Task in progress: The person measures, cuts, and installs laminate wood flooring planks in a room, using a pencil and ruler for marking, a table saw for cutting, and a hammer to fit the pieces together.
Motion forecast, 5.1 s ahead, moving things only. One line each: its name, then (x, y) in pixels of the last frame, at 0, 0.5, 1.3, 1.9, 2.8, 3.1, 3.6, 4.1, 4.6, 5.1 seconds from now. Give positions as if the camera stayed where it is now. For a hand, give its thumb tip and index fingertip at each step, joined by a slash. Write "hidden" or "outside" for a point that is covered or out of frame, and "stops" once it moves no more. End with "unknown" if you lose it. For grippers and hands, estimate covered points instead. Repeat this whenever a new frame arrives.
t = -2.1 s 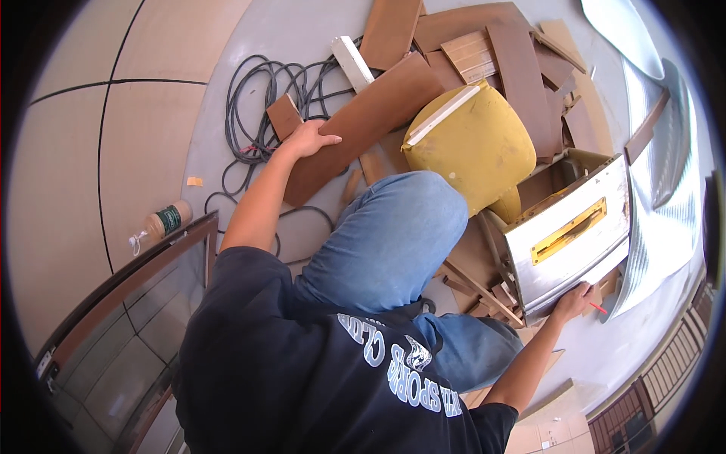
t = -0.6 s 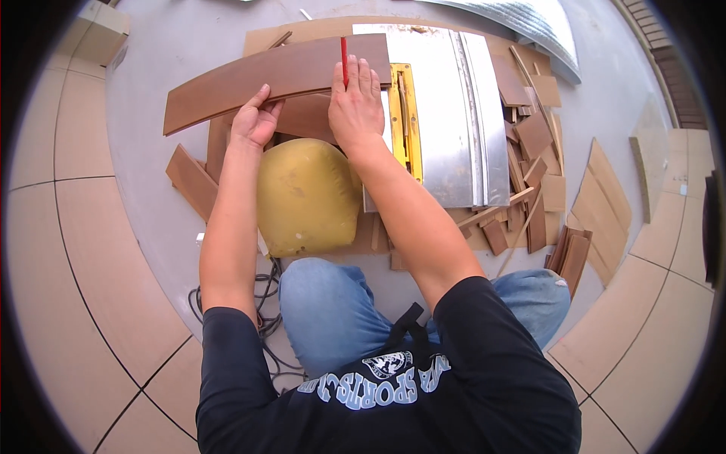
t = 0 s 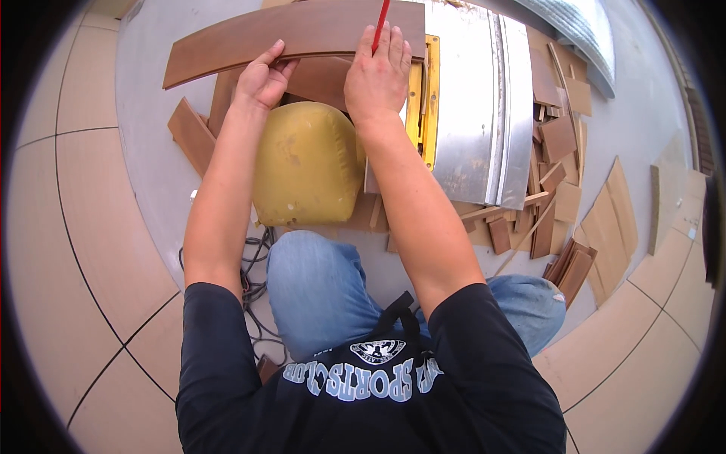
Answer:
brown laminate plank: (295, 32) (295, 36) (296, 38) (295, 41) (295, 45) (294, 46) (296, 48) (295, 52) stops
red pencil: (381, 23) (381, 32) (382, 37) (382, 40) (383, 45) (383, 47) (383, 49) (383, 52) stops
left hand: (278, 43)/(279, 40) (278, 43)/(280, 42) (276, 44)/(277, 41) (276, 43)/(277, 41) (275, 46)/(276, 44) (274, 48)/(276, 46) (273, 51)/(274, 48) (272, 55)/(273, 51) (274, 59)/(275, 55) (274, 62)/(277, 60)

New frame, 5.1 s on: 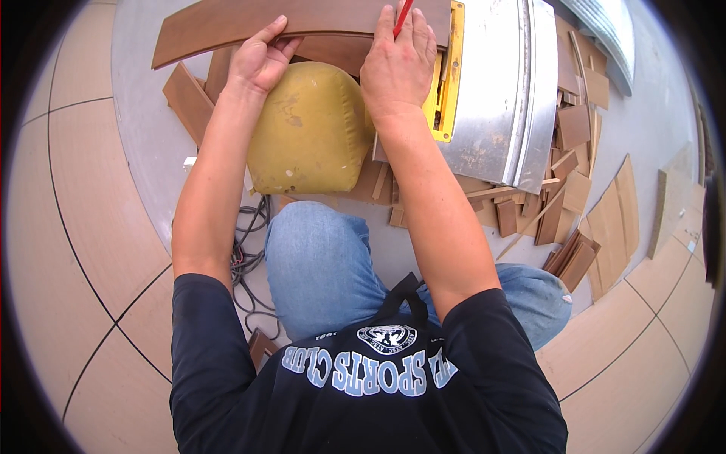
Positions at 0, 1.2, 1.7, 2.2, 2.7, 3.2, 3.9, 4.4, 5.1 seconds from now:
brown laminate plank: (301, 12) (300, 21) (300, 24) (299, 28) (299, 32) (300, 37) (300, 40) (300, 46) (298, 49)
red pencil: (404, 17) (407, 22) (407, 27) (407, 32) (406, 38) (405, 45) (405, 52) (405, 59) (405, 65)
left hand: (279, 19)/(282, 17) (277, 32)/(280, 28) (277, 36)/(278, 31) (275, 42)/(279, 37) (275, 46)/(278, 40) (273, 54)/(275, 47) (270, 61)/(276, 52) (270, 66)/(274, 56) (268, 70)/(274, 60)
right hand: (382, 41)/(395, 7) (383, 53)/(392, 22) unknown

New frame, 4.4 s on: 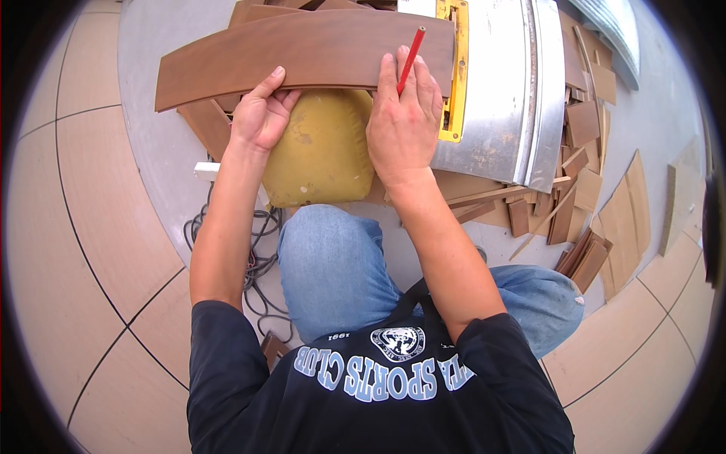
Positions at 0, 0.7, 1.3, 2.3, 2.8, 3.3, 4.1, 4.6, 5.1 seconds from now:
brown laminate plank: (305, 50) (304, 54) (305, 57) (304, 60) (304, 61) (293, 62) (210, 247) (229, 239) (217, 240)
red pencil: (411, 60) (411, 66) (411, 70) (412, 75) (414, 78) (411, 74) hidden outside outside
left hand: (276, 71)/(280, 61) (275, 75)/(280, 65) (274, 79)/(278, 68) (274, 83)/(277, 70) (272, 84)/(276, 71) (269, 83)/(275, 72) (191, 240)/(205, 235) (225, 233)/(227, 235) (230, 230)/(223, 238)

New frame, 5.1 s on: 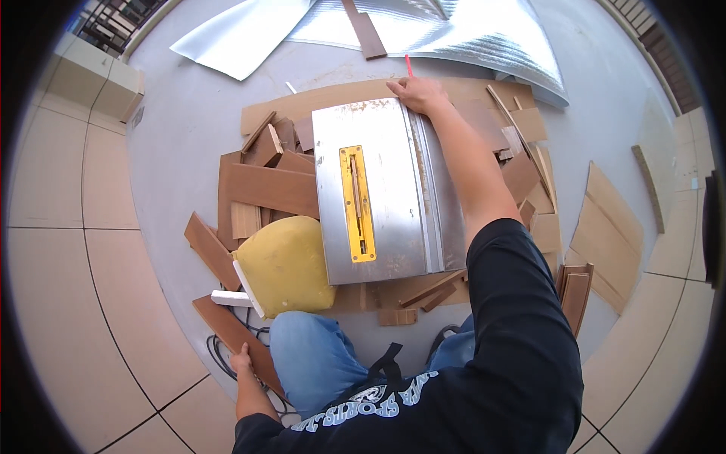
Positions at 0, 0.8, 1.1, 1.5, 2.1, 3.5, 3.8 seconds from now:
brown laminate plank: (242, 344) (290, 399) outside outside outside outside hidden
red pencil: (408, 66) outside outside outside hidden hidden hidden
left hand: (252, 337)/(247, 343) (250, 433)/(247, 404) outside outside outside unknown
right hand: (406, 82)/(414, 78) outside outside outside outside outside unknown

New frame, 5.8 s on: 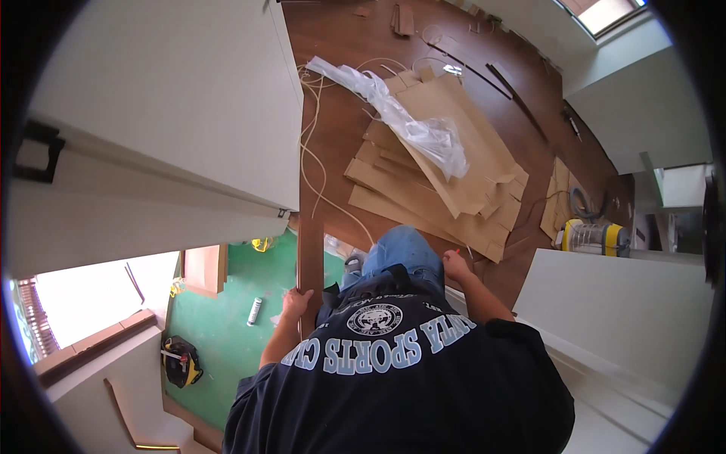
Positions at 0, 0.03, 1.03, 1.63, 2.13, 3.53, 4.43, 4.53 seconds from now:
brown laminate plank: (311, 270) (311, 265) (321, 103) (334, 27) outside outside outside outside
red pencil: hidden hidden (452, 73) (456, 21) outside outside (458, 8) (458, 8)
left hand: (312, 291)/(298, 289) (313, 288)/(298, 287) (322, 115)/(311, 119) (334, 30)/(325, 33) outside outside outside/(416, 0) outside/(415, 2)
right hand: (444, 257)/(445, 256) (443, 254)/(444, 254) (434, 87)/(436, 89) (435, 32)/(442, 37) outside outside (457, 14)/(456, 15) (459, 15)/(458, 16)

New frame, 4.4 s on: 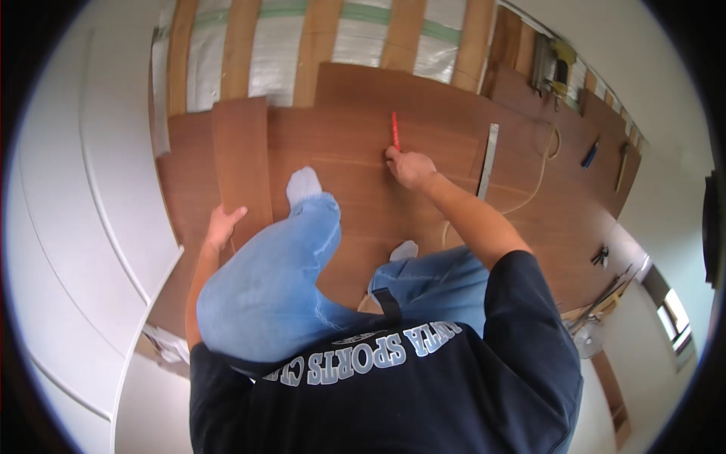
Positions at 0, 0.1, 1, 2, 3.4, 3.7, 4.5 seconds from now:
red pencil: (396, 131) (398, 136) (407, 158) hidden hidden hidden hidden
left hand: (245, 208)/(241, 201) (247, 207)/(243, 198) (205, 110)/(204, 85) unknown
right hand: (397, 164)/(396, 156) (407, 163)/(404, 155) (495, 245)/(496, 242) (465, 273)/(463, 269) (648, 281)/(653, 261) (567, 250)/(571, 253) (529, 228)/(534, 240)

